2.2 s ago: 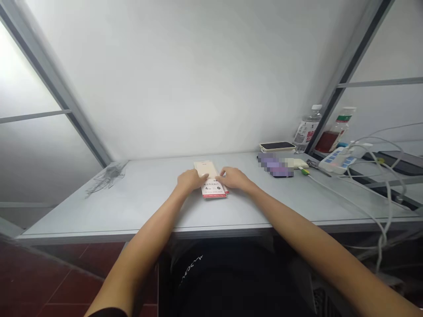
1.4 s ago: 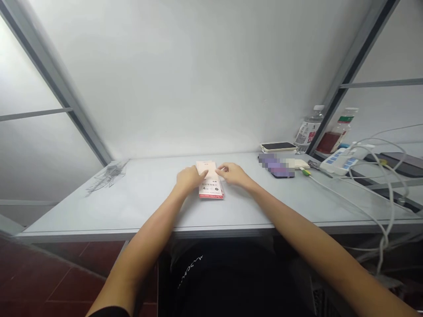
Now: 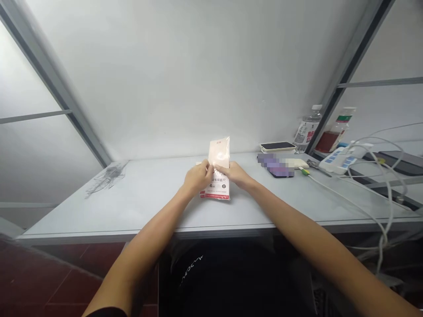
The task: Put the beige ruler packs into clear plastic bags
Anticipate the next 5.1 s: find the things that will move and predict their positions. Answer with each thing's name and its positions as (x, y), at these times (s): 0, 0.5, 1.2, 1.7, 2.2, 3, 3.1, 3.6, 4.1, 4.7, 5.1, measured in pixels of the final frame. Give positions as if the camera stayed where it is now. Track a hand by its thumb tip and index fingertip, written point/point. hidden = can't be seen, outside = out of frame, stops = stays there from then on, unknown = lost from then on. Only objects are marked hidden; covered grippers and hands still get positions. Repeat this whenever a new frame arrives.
beige ruler pack: (217, 169) (217, 170) (221, 171) (220, 167) (220, 166) (193, 170) (187, 177) (181, 178) stops
beige ruler pack: hidden hidden (209, 178) (209, 178) (209, 178) (209, 178) (209, 178) (209, 178) (209, 178) (208, 176) (213, 167)
clear plastic bag: (218, 168) (217, 169) (220, 170) (219, 165) (221, 165) (238, 166) (243, 177) (242, 179) (243, 179) (243, 179) hidden
clear plastic bag: hidden hidden hidden hidden hidden (210, 178) (210, 178) (210, 178) (210, 178) (209, 176) (214, 166)
left hand: (211, 167)/(209, 172) (210, 166)/(209, 174) (209, 162)/(206, 173) (201, 164)/(201, 164) (207, 162)/(206, 163) (186, 164)/(185, 167) (182, 171)/(180, 173) (175, 178)/(172, 178) (185, 170)/(178, 170) (203, 176)/(201, 180) (205, 166)/(204, 173)
right hand: (214, 166)/(212, 169) (212, 169)/(211, 171) (215, 169)/(211, 171) (215, 165)/(212, 166) (217, 159)/(214, 169) (233, 161)/(232, 166) (235, 166)/(236, 169) (236, 172)/(243, 168) (237, 165)/(242, 162) (219, 170)/(220, 176) (216, 166)/(219, 164)

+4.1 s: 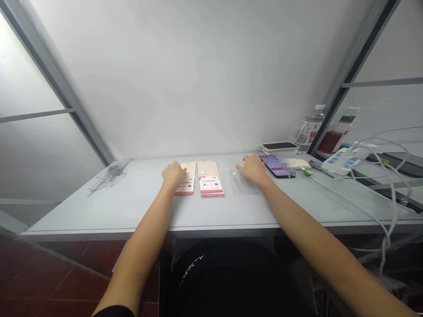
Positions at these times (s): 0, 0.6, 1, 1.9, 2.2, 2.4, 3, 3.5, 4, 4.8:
beige ruler pack: (210, 178) (209, 176) (214, 166) (218, 172) (220, 174) (220, 174) (219, 167) (219, 165) (192, 172) (187, 175)
clear plastic bag: (210, 178) (210, 176) (215, 165) (218, 171) (220, 173) (220, 174) (219, 166) (219, 166) (240, 177) (246, 176)
left hand: (185, 169)/(178, 169) (204, 176)/(202, 179) (206, 165)/(204, 173) (211, 165)/(208, 174) (212, 165)/(209, 174) (212, 165)/(208, 174) (205, 164)/(203, 162) (209, 159)/(208, 166) (186, 167)/(183, 170) (183, 172)/(176, 170)
right hand: (238, 165)/(243, 162) (220, 170)/(220, 175) (217, 165)/(220, 163) (214, 166)/(213, 170) (215, 168)/(214, 172) (215, 169)/(214, 174) (216, 163)/(213, 164) (216, 162)/(215, 164) (231, 165)/(235, 167) (238, 170)/(244, 165)

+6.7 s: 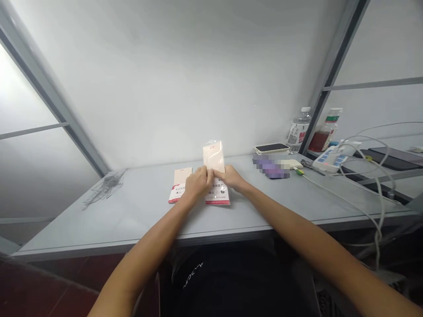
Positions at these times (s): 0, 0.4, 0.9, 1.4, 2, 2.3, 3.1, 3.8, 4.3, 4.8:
beige ruler pack: (215, 173) (217, 175) (217, 176) (216, 173) (216, 171) (215, 170) (196, 177) (183, 182) (180, 177) (212, 163)
clear plastic bag: (215, 172) (218, 174) (218, 175) (216, 172) (217, 169) (217, 168) (235, 180) (237, 180) (238, 182) (221, 165)
left hand: (210, 171)/(208, 177) (209, 170)/(207, 179) (205, 168)/(204, 178) (203, 170)/(202, 167) (208, 169)/(209, 173) (208, 166)/(207, 171) unknown
right hand: (211, 172)/(209, 174) (212, 173)/(211, 176) (212, 171)/(211, 176) (212, 168)/(212, 172) (213, 166)/(212, 170) (213, 166)/(212, 169) (228, 175)/(236, 169) (228, 177)/(239, 178) (229, 174)/(235, 175) (217, 167)/(214, 166)

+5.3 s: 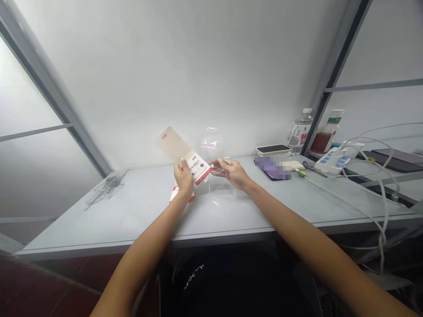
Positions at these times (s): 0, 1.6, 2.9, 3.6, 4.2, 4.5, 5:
beige ruler pack: (184, 155) (188, 150) (200, 155) (211, 164) (206, 176) stops
clear plastic bag: (214, 161) (222, 166) hidden (228, 168) (222, 173) stops
left hand: (184, 159)/(186, 163) (201, 162)/(191, 155) (209, 167)/(201, 162) (208, 169)/(209, 170) (203, 163)/(205, 168) (202, 164)/(201, 164) (205, 165)/(206, 166)
right hand: (219, 159)/(213, 164) (214, 170)/(214, 170) unknown

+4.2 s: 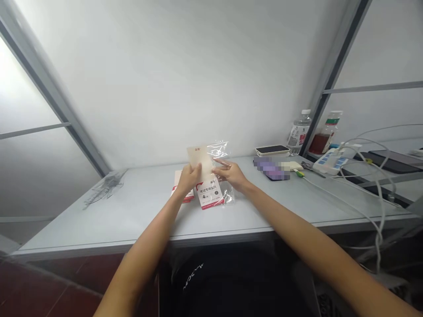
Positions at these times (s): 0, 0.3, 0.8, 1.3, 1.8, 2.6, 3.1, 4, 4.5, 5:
beige ruler pack: (206, 176) (206, 177) (206, 179) (207, 181) (208, 185) (210, 193) (209, 201) (207, 176) (213, 176) (211, 174)
clear plastic bag: (221, 173) (223, 174) (223, 174) (225, 181) (225, 184) (227, 189) (228, 201) (220, 181) (223, 174) (218, 175)
left hand: (202, 163)/(204, 168) (202, 164)/(200, 164) (204, 165)/(205, 167) (207, 168)/(208, 171) (208, 169)/(208, 166) (207, 170)/(208, 170) (210, 176)/(213, 175) (211, 172)/(211, 175) (209, 169)/(208, 178) (208, 167)/(202, 177)
right hand: (212, 170)/(212, 159) (214, 166)/(213, 158) (214, 167)/(213, 159) (218, 162)/(216, 160) (216, 166)/(214, 165) (215, 166)/(214, 166) (217, 168)/(216, 167) (218, 161)/(219, 160) (217, 163)/(220, 165) (215, 167)/(217, 164)

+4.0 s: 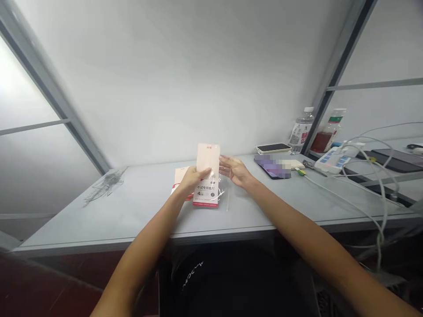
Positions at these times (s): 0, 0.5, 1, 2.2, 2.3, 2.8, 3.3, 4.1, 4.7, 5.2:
beige ruler pack: (208, 174) (214, 174) (212, 172) (219, 169) (218, 170) (216, 172) (215, 173) (211, 186) stops
clear plastic bag: (221, 179) (224, 172) (219, 173) (219, 168) (219, 169) (217, 172) (216, 172) (212, 186) stops
left hand: (212, 170)/(211, 173) (210, 167)/(208, 176) (209, 165)/(203, 175) (212, 166)/(206, 171) (212, 166)/(209, 172) (212, 167)/(210, 175) (212, 168)/(208, 176) (196, 182)/(182, 182) (190, 188)/(178, 185) (189, 184)/(178, 179)
right hand: (219, 159)/(220, 158) (218, 161)/(221, 163) (216, 165)/(218, 162) (214, 166)/(214, 166) (214, 166)/(214, 166) (214, 166)/(212, 168) (213, 166)/(211, 169) (222, 175)/(230, 173) (227, 182)/(242, 179) (235, 178)/(243, 172)

